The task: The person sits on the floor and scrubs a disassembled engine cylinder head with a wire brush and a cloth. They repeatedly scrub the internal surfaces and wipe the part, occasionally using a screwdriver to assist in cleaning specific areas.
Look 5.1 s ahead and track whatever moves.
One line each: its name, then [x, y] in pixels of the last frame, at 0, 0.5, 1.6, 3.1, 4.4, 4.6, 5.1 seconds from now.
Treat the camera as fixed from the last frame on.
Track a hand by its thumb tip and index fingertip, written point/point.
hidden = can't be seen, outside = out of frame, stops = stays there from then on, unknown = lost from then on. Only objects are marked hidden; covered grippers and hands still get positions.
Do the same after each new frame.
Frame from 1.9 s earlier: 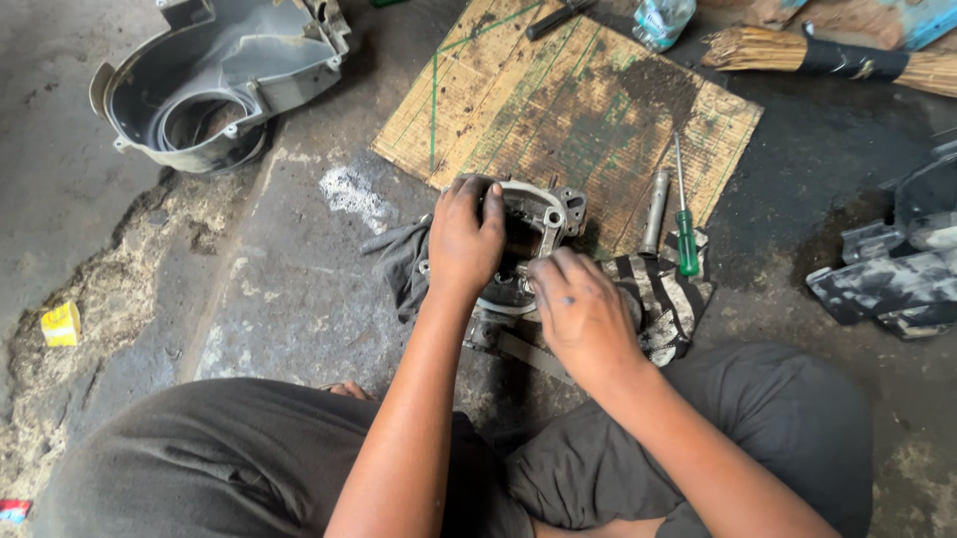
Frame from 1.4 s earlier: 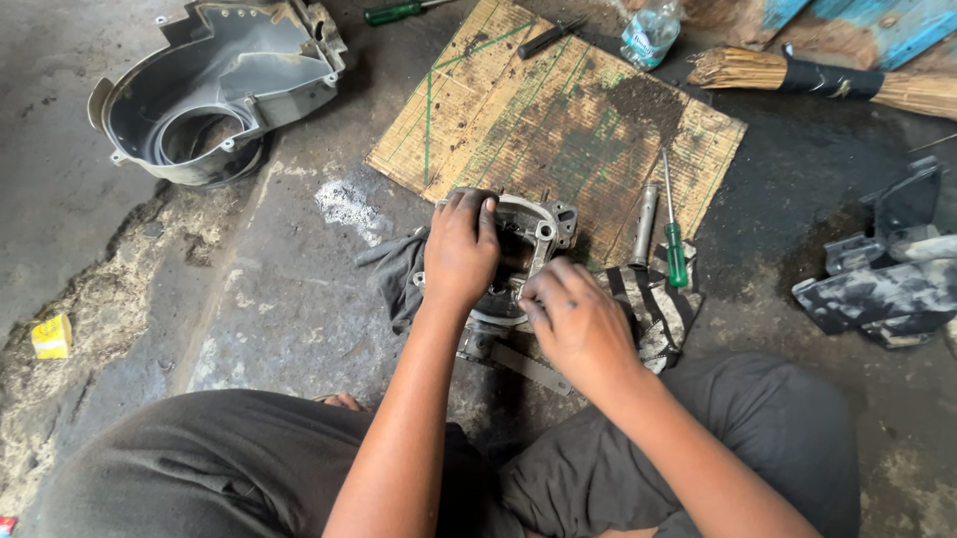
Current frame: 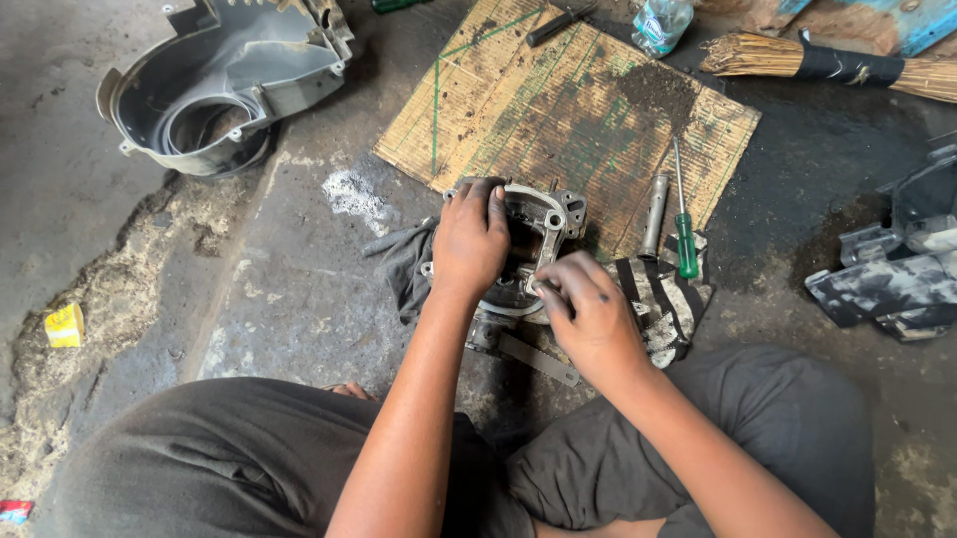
left hand: [497, 192]/[494, 183] [498, 193]/[493, 182] [517, 194]/[494, 157] [505, 194]/[498, 188] [498, 200]/[489, 189] stops

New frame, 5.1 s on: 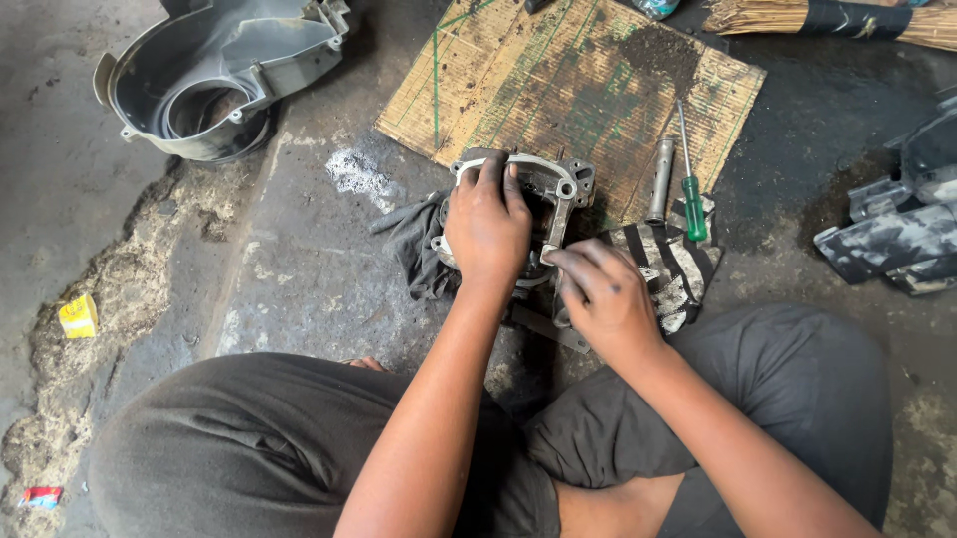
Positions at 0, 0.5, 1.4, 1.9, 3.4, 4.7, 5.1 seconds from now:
green-handled flat screwdriver: [691, 181] [691, 181] [691, 181] [691, 181] [699, 173] [727, 125] [688, 166]
right hand: [563, 271]/[553, 253] [556, 268]/[556, 254] [562, 276]/[553, 257] [553, 258]/[569, 235] [657, 209]/[704, 174] [768, 143]/[745, 161] [748, 162]/[744, 167]

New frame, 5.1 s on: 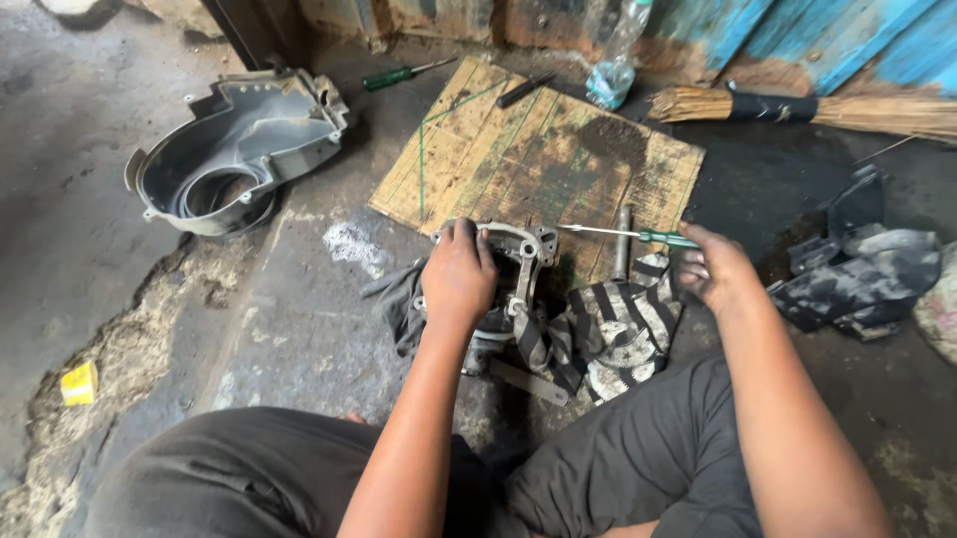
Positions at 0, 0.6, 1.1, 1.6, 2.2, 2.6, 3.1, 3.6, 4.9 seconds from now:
green-handled flat screwdriver: [637, 235] [654, 209] [630, 256] [610, 271] [545, 300] [571, 304] [563, 300] [550, 300] [569, 294]
metal engine cylinder head: [493, 285] [502, 286] [500, 286] [494, 285] [495, 290] [489, 289] [494, 285] [495, 285] [504, 330]
left hand: [483, 233]/[471, 234] [487, 235]/[474, 234] [484, 230]/[449, 226] [482, 229]/[462, 230] [484, 231]/[466, 232] [484, 234]/[467, 235] [483, 234]/[467, 233] [483, 234]/[466, 235] [546, 268]/[563, 239]
right hand: [688, 229]/[686, 234] [728, 185]/[718, 209] [707, 203]/[700, 231] [674, 216]/[682, 246] [560, 265]/[589, 281] [638, 284]/[656, 285] [606, 281]/[632, 289] [593, 274]/[618, 294] [539, 298]/[555, 264]

